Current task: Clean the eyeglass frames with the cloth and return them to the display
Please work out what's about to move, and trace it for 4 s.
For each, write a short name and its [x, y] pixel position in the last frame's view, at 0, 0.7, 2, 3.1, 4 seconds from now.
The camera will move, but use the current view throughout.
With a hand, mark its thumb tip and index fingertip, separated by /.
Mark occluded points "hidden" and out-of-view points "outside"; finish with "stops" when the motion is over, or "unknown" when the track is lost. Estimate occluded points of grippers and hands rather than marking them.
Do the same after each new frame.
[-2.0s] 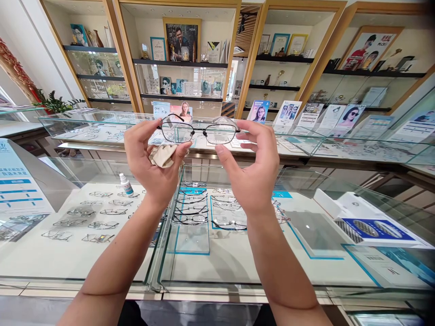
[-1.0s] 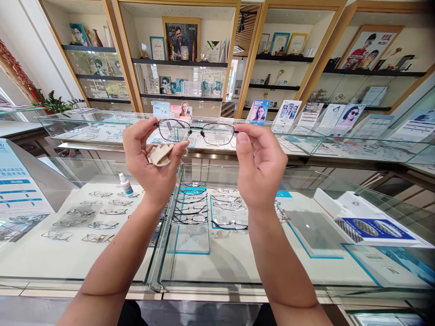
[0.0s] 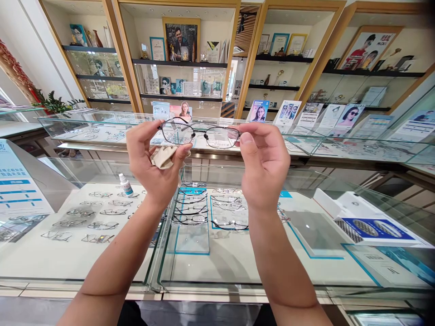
black-rimmed eyeglasses: [200, 133] [203, 136] [203, 169] [197, 177] [230, 213]
beige cleaning cloth: [163, 157] [168, 159] [173, 186] hidden [185, 170]
left hand: [189, 145]/[163, 123] [193, 146]/[167, 126] [195, 154]/[201, 144] unknown
right hand: [245, 136]/[236, 129] [247, 136]/[241, 131] [212, 169]/[207, 146] [219, 166]/[210, 170] [235, 212]/[233, 214]

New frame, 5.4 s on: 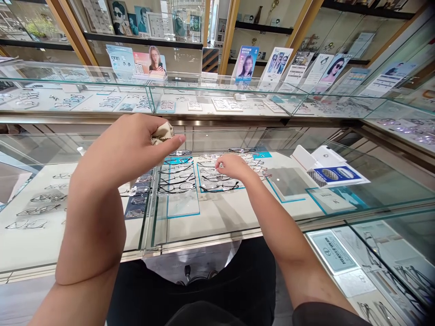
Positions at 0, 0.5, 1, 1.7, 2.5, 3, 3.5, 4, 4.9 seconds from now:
clear-framed eyeglasses: [216, 164] [214, 156] [213, 149] [196, 154] [197, 154] [201, 158] [206, 149] [207, 149] [234, 137]
beige cleaning cloth: [162, 133] [162, 133] [176, 147] [178, 171] [176, 169] [158, 177] [166, 178] [170, 175] [171, 170]
left hand: [184, 140]/[155, 151] [187, 142]/[155, 151] [193, 150]/[179, 160] [197, 166]/[192, 167] [196, 164]/[190, 164] [169, 160]/[163, 163] [180, 151]/[184, 152] [185, 151]/[181, 157] [173, 154]/[179, 145]
right hand: [219, 169]/[216, 170] [220, 156]/[218, 158] [215, 153]/[213, 153] [203, 163]/[196, 164] [202, 161]/[201, 163] [209, 165]/[214, 168] [213, 157]/[214, 161] [214, 155]/[213, 158] [238, 139]/[235, 141]

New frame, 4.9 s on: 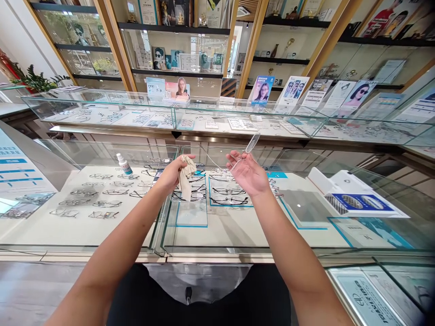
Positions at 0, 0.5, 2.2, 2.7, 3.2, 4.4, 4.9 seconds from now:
clear-framed eyeglasses: [243, 154] [245, 154] [245, 156] [239, 159] [218, 163] stops
beige cleaning cloth: [186, 177] [185, 172] [183, 199] stops
small white spray bottle: [124, 165] [124, 165] hidden [160, 156] [184, 169] [199, 179] [178, 160]
left hand: [189, 164]/[195, 158] [182, 156]/[184, 154] unknown
right hand: [246, 156]/[244, 158] [248, 155]/[246, 156] [247, 159]/[246, 161] [240, 161]/[240, 162] [221, 167]/[220, 169] stops

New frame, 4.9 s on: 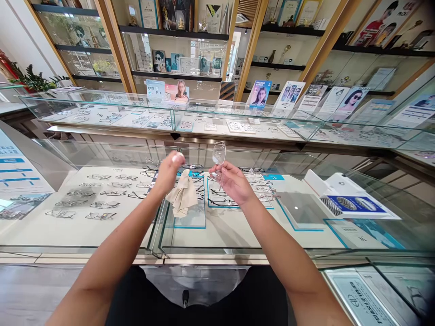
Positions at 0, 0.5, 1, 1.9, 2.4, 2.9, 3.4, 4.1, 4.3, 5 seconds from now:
clear-framed eyeglasses: [218, 165] [222, 162] [224, 162] [227, 162] [222, 165] [219, 166] [223, 162] [219, 163] stops
beige cleaning cloth: [182, 195] [182, 195] [182, 195] [183, 195] [200, 184] [200, 184] [207, 186] [211, 191] stops
small white spray bottle: [177, 160] [125, 158] [126, 160] [130, 164] stops
left hand: [181, 155]/[182, 165] [134, 158]/[131, 157] unknown
right hand: [221, 169]/[219, 170] [224, 165]/[223, 167] [226, 165]/[226, 167] [229, 165]/[230, 167] [225, 168]/[224, 170] [221, 169]/[220, 172] [224, 165]/[223, 167] [221, 166]/[219, 166] [219, 167]/[217, 168] [219, 168]/[217, 170]

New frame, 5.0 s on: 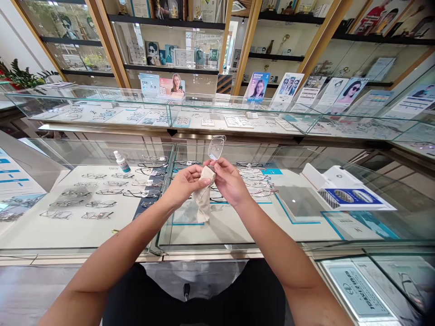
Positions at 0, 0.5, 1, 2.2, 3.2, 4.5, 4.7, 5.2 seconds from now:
clear-framed eyeglasses: [213, 159] [212, 161] [213, 160] [210, 163] [198, 158] [210, 164] stops
beige cleaning cloth: [203, 190] [205, 190] [207, 188] [200, 182] [193, 179] [202, 183] [201, 189] [194, 181]
left hand: [214, 181]/[206, 176] [212, 176]/[198, 170] [214, 176]/[210, 184] [213, 176]/[210, 174] [202, 168]/[196, 175] [208, 173]/[201, 184] [202, 166]/[197, 183] [184, 153]/[192, 167]
right hand: [214, 164]/[213, 166] [213, 165]/[211, 166] [213, 165]/[212, 166] [208, 170]/[207, 171] [205, 174]/[206, 169] [208, 169]/[207, 172] [210, 168]/[208, 171] [213, 168]/[212, 172]

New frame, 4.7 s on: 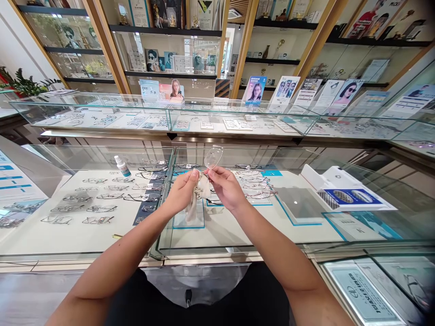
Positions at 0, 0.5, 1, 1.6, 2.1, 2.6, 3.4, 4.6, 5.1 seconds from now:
clear-framed eyeglasses: [209, 168] [210, 166] [201, 172] [201, 170] [199, 172] [199, 172] [196, 175] stops
beige cleaning cloth: [198, 192] [193, 184] [195, 183] [193, 181] [194, 180] [195, 182] [193, 186] [197, 183] [195, 186]
left hand: [200, 169]/[196, 186] [183, 157]/[191, 170] [195, 165]/[202, 173] [202, 172]/[204, 171] [204, 174]/[200, 166] [202, 173]/[201, 176] [205, 178]/[198, 177] stops
right hand: [208, 171]/[207, 174] [212, 171]/[210, 175] [201, 177]/[199, 181] [200, 177]/[200, 182] [195, 183]/[196, 187] [196, 183]/[198, 187] [193, 189]/[194, 192] [201, 180]/[200, 184] [199, 184]/[200, 186]

